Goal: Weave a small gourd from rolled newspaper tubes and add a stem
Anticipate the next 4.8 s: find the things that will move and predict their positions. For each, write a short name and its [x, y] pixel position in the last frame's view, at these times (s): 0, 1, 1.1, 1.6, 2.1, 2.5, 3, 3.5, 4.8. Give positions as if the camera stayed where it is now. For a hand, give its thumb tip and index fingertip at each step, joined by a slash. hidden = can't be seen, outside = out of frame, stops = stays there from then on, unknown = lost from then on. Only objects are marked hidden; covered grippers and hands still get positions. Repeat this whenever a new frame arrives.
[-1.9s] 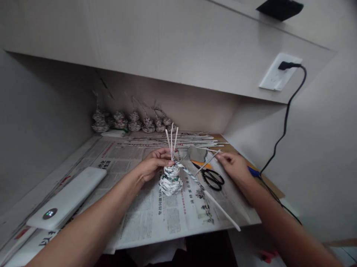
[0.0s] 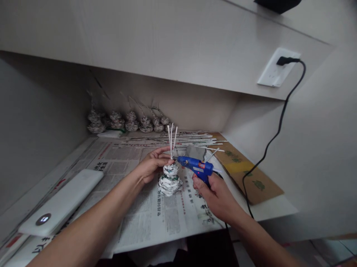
woven newspaper gourd: [170, 180] [170, 180] [169, 180] [170, 180] [169, 180] [168, 176] [169, 165] [178, 174] [175, 176]
blue hot glue gun: [197, 167] [203, 166] [213, 160] [239, 156] [242, 160] stops
left hand: [174, 161]/[174, 149] [173, 161]/[173, 148] [173, 161]/[173, 149] [174, 162]/[173, 149] [175, 163]/[173, 151] [175, 161]/[171, 151] [172, 158]/[170, 146] [177, 162]/[177, 154] [179, 163]/[178, 158]
right hand: [196, 178]/[196, 183] [202, 177]/[201, 181] [210, 171]/[209, 172] [243, 161]/[248, 154] [176, 164]/[174, 159] [176, 162]/[175, 161] [175, 154]/[174, 156] [181, 153]/[181, 155] [180, 158]/[180, 159]

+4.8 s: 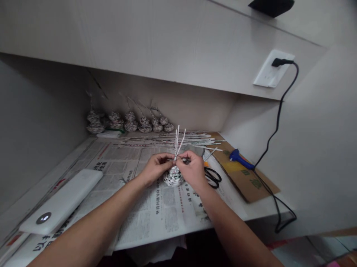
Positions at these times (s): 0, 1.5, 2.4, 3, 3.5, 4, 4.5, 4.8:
woven newspaper gourd: [173, 175] [161, 159] [166, 172] [155, 182] [153, 182] [153, 175] [153, 166] [157, 166]
black-handled scissors: [211, 176] [205, 183] [192, 174] [192, 169] [191, 170] [185, 171] [194, 170] [204, 179]
left hand: [178, 162]/[177, 157] [161, 146]/[156, 140] [166, 154]/[167, 147] [169, 161]/[176, 157] [169, 162]/[175, 158] [166, 158]/[172, 152] [159, 149]/[163, 145] [160, 149]/[163, 144]
right hand: [179, 157]/[178, 158] [205, 184]/[202, 188] [193, 181]/[191, 173] [195, 175]/[195, 163] [192, 175]/[191, 165] [187, 175]/[186, 172] [197, 159]/[183, 176] [202, 182]/[206, 187]

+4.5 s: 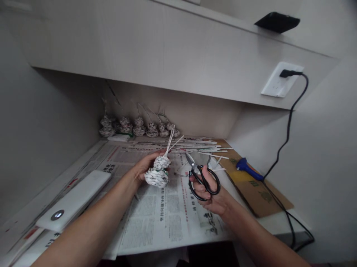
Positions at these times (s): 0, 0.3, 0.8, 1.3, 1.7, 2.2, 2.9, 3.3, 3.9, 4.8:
woven newspaper gourd: [158, 171] [163, 171] [167, 175] [168, 176] [170, 172] [173, 169] [175, 168] [177, 174] [178, 171] [177, 167]
black-handled scissors: [200, 178] [209, 188] [225, 182] [229, 180] stops
left hand: [165, 154]/[169, 151] [166, 155]/[169, 150] [171, 159]/[171, 152] [172, 161]/[172, 152] [173, 161]/[172, 151] [178, 164]/[173, 150] [180, 166]/[173, 148] [182, 170]/[176, 150] [185, 174]/[178, 148] [184, 174]/[175, 147]
right hand: [202, 167]/[188, 183] [207, 191]/[211, 197] [231, 183]/[229, 179] [197, 164]/[196, 164] [191, 156]/[193, 155] [194, 157]/[197, 160] [190, 158]/[192, 155] [183, 163]/[180, 161] [184, 161]/[181, 162] [184, 160]/[182, 166]

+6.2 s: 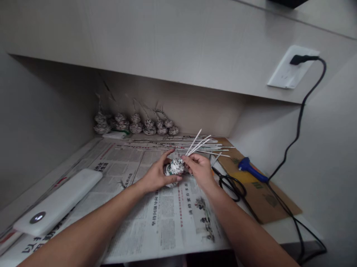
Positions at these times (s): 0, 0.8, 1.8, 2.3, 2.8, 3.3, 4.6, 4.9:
woven newspaper gourd: [175, 169] [173, 186] [162, 175] [166, 176] stops
left hand: [182, 179]/[176, 150] [172, 158]/[172, 160] [163, 148]/[161, 159] [172, 160]/[168, 158] [172, 161]/[167, 160] [172, 163]/[167, 161] [171, 160]/[169, 162] [170, 163]/[168, 164]
right hand: [183, 156]/[186, 163] [176, 164]/[177, 164] [169, 154]/[166, 150] [172, 158]/[172, 152] [173, 159]/[173, 152] [171, 160]/[172, 157] [170, 160]/[172, 158] [168, 163]/[174, 161]

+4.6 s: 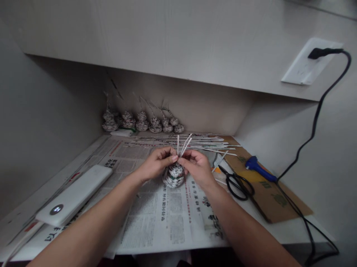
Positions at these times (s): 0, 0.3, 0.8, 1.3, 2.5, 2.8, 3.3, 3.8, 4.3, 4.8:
left hand: [180, 158]/[177, 160] [179, 160]/[177, 162] [180, 158]/[175, 160] [175, 152]/[173, 146] [170, 147]/[169, 150] [174, 148]/[175, 150] [172, 148]/[170, 151] [175, 152]/[176, 142] [181, 156]/[178, 153] [179, 152]/[177, 154]
right hand: [178, 158]/[180, 156] [177, 161]/[182, 159] [178, 161]/[183, 157] [183, 154]/[184, 152] [190, 146]/[192, 159] [187, 149]/[182, 150] [189, 148]/[188, 153] [176, 163]/[171, 160] [176, 160]/[174, 161] [177, 158]/[179, 159]

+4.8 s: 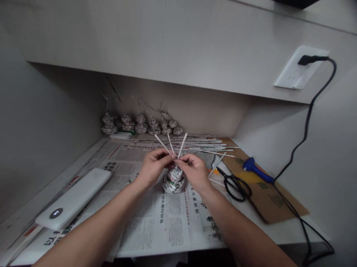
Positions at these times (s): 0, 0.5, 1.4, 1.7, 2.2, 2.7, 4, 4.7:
left hand: [177, 155]/[175, 156] [179, 157]/[177, 157] [180, 163]/[174, 160] [179, 160]/[172, 161] [177, 157]/[171, 159] [178, 158]/[174, 157] [177, 156]/[170, 158] [181, 160]/[176, 159]
right hand: [176, 160]/[177, 161] [180, 158]/[181, 161] [178, 163]/[181, 164] [178, 161]/[180, 161] [180, 156]/[180, 157] [180, 161]/[174, 157] [185, 153]/[185, 148] [181, 157]/[181, 158]

